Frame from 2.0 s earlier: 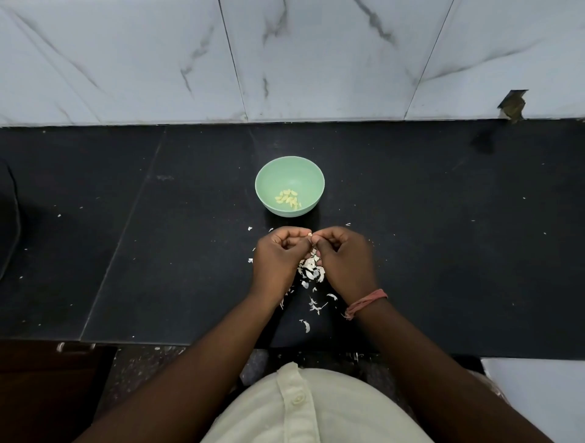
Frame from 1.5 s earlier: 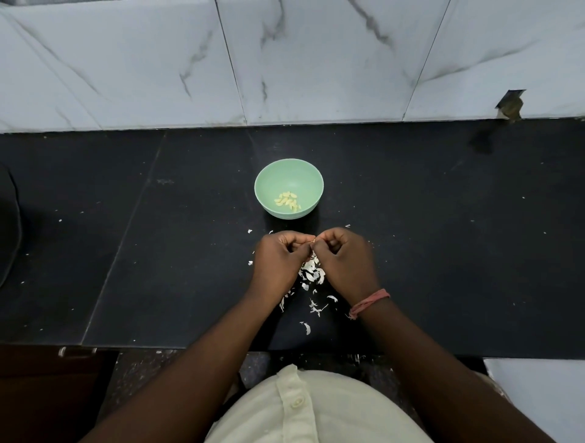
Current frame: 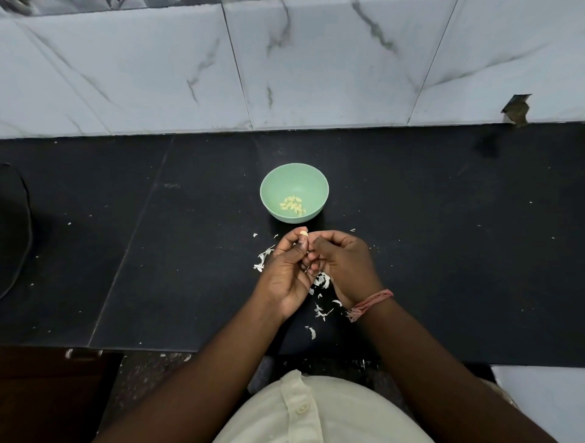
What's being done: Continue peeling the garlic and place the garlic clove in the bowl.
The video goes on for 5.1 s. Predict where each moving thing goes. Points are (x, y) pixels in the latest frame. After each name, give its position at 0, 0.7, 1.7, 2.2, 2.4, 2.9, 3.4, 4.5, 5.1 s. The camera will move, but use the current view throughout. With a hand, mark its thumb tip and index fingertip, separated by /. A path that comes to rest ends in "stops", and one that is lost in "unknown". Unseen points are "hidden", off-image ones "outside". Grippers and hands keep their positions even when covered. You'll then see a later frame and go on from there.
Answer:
garlic clove: (303, 234) (312, 230) (303, 226) (303, 236) (301, 241) (306, 250) (305, 259) (295, 252) (297, 254)
left hand: (311, 240)/(309, 231) (307, 234)/(311, 227) (302, 226)/(308, 225) (299, 240)/(306, 235) (297, 246)/(302, 240) (302, 255)/(303, 247) (300, 261)/(306, 254) (292, 256)/(298, 252) (293, 256)/(301, 257)
right hand: (310, 242)/(306, 241) (315, 232)/(315, 235) (325, 234)/(321, 237) (320, 241)/(319, 247) (314, 248)/(312, 242) (313, 255)/(310, 256) (311, 262)/(311, 267) (310, 251)/(308, 252) (300, 255)/(298, 239)

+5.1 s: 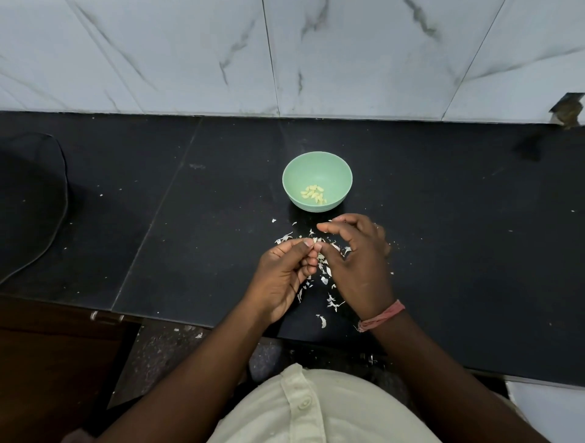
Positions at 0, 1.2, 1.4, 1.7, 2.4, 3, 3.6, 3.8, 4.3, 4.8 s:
garlic clove: (315, 241) (319, 231) (320, 232) (320, 230) (317, 232) (320, 233) (322, 228) (322, 227) (314, 222) (312, 196)
left hand: (311, 243)/(318, 245) (315, 235)/(319, 234) (316, 233)/(322, 231) (316, 231)/(323, 230) (313, 235)/(313, 226) (316, 234)/(315, 223) (319, 234)/(319, 221) (318, 232)/(320, 221) (312, 226)/(312, 217) (314, 196)/(307, 193)
right hand: (318, 243)/(318, 226) (327, 236)/(323, 233) (330, 234)/(323, 234) (327, 231)/(321, 233) (332, 232)/(342, 203) (325, 234)/(336, 216) (333, 231)/(337, 217) (339, 226)/(344, 215) (341, 221)/(344, 209) (346, 212)/(344, 206)

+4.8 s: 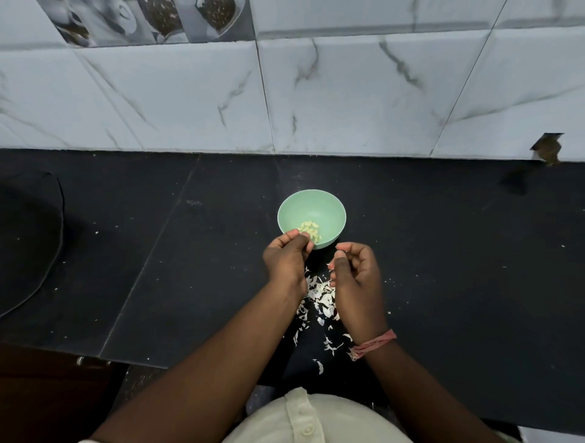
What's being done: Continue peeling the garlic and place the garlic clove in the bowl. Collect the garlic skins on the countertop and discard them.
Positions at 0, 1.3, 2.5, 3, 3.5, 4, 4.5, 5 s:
pile of garlic skins: (319, 296) (319, 296) (319, 296) (315, 307) (302, 321) (312, 322) (305, 323) (300, 324)
left hand: (309, 236)/(301, 232) (301, 300)/(325, 306) (281, 268)/(266, 245) (322, 305)/(322, 270) (310, 288)/(315, 264) (323, 302)/(330, 272) (313, 293)/(315, 259) (288, 283)/(291, 255)
right hand: (340, 254)/(338, 248) (295, 319)/(285, 287) (285, 326)/(355, 310) (364, 269)/(381, 254) (314, 309)/(313, 283) (340, 297)/(364, 277) (336, 292)/(367, 275) (315, 322)/(343, 292)

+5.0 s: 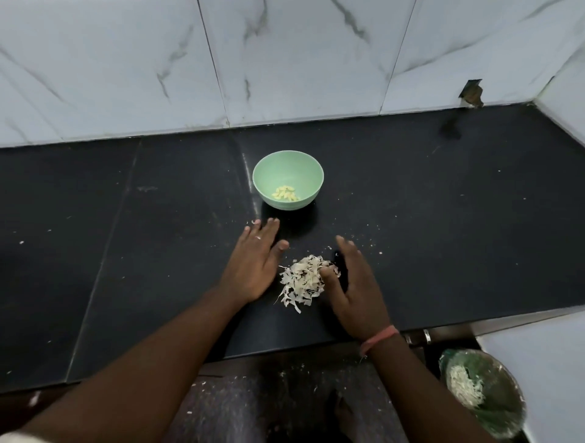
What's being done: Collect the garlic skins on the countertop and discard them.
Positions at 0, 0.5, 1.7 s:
pile of garlic skins: (304, 279) (297, 285) (373, 259)
left hand: (285, 239)/(276, 218) (273, 241)/(280, 226) (298, 243)/(306, 232)
right hand: (322, 269)/(339, 239) (268, 308)/(306, 246) (378, 234)/(383, 250)

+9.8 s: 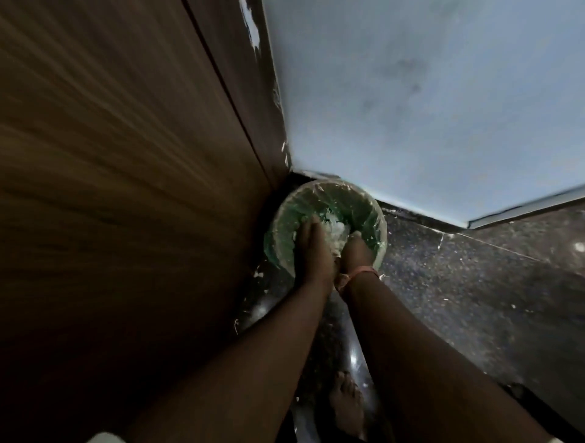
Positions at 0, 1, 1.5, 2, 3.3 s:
pile of garlic skins: (335, 239) (328, 249) (325, 254) (325, 254) hidden
left hand: (318, 216)/(320, 216) (318, 144)/(353, 170) unknown
right hand: (347, 225)/(327, 231) (320, 201)/(324, 183) unknown

